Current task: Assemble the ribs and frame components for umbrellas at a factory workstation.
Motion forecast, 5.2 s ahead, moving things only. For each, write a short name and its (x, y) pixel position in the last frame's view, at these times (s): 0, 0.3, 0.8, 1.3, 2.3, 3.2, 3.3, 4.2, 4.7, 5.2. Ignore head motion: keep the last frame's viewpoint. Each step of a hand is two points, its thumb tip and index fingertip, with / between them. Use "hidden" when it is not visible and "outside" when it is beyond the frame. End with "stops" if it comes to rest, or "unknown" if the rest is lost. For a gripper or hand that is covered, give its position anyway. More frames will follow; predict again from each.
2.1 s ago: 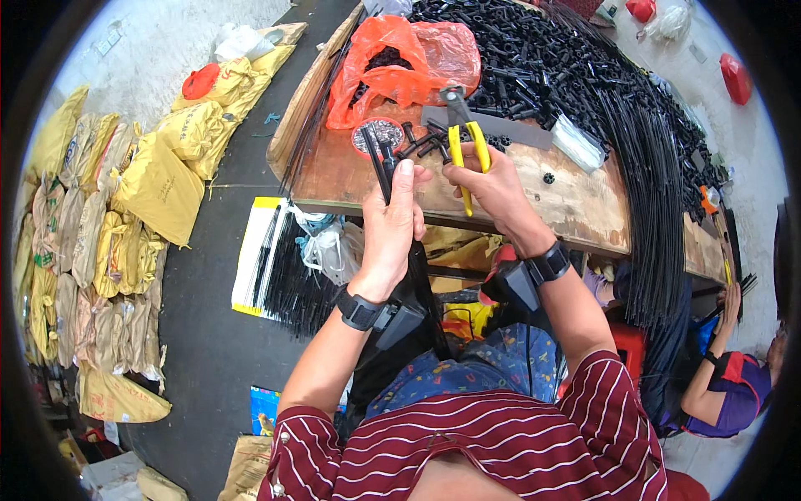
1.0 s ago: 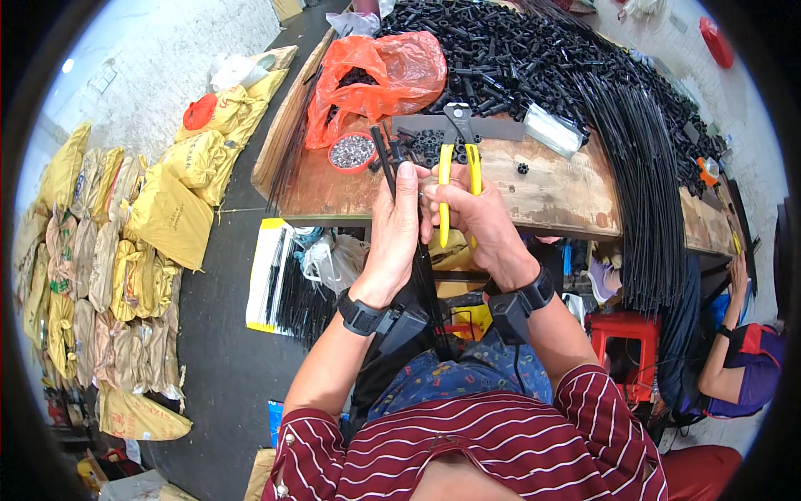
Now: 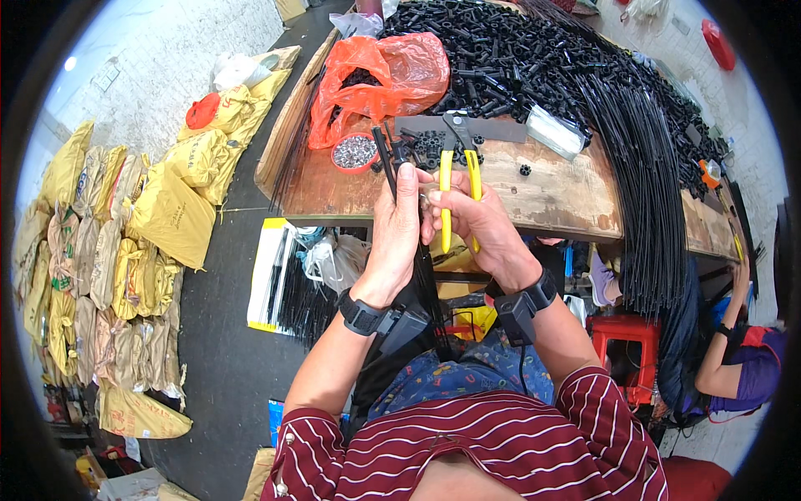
yellow-handled pliers: (459, 168) (460, 168) (464, 166) (463, 166) (465, 163) (448, 160) (450, 162) (422, 176) (391, 195) (412, 148)
bundle of black umbrella ribs: (412, 232) (412, 232) hidden hidden (410, 234) (406, 237) (407, 237) (391, 240) (373, 249) (362, 257)
right hand: (435, 196)/(436, 194) (435, 197)/(432, 190) (436, 195)/(435, 183) (434, 196)/(434, 182) (429, 198)/(435, 182) (429, 204)/(432, 174) (431, 206)/(433, 177) (410, 202)/(422, 176) (391, 214)/(401, 188) (422, 171)/(425, 152)

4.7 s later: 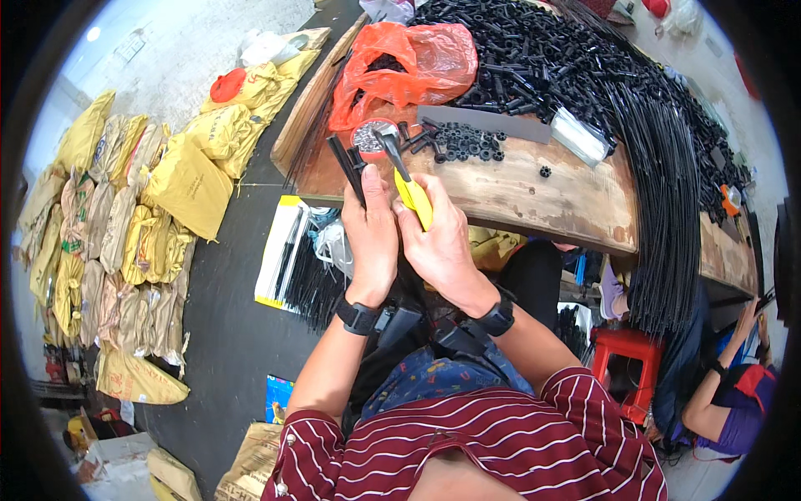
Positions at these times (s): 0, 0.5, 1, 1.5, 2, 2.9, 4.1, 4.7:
yellow-handled pliers: (405, 183) (432, 137) (437, 144) (429, 238) (441, 238) (435, 262) (444, 256) (438, 261)
left hand: (366, 171)/(389, 188) (339, 175)/(382, 202) (340, 174)/(385, 198) (352, 175)/(393, 196) (360, 182)/(398, 203) (361, 186)/(401, 213) (372, 187)/(405, 213) (359, 184)/(402, 214)
right hand: (404, 202)/(415, 177) (440, 161)/(445, 143) (438, 163)/(443, 158) (437, 237)/(437, 260) (450, 236)/(449, 253) (440, 268)/(432, 271) (449, 265)/(440, 266) (443, 269)/(429, 264)

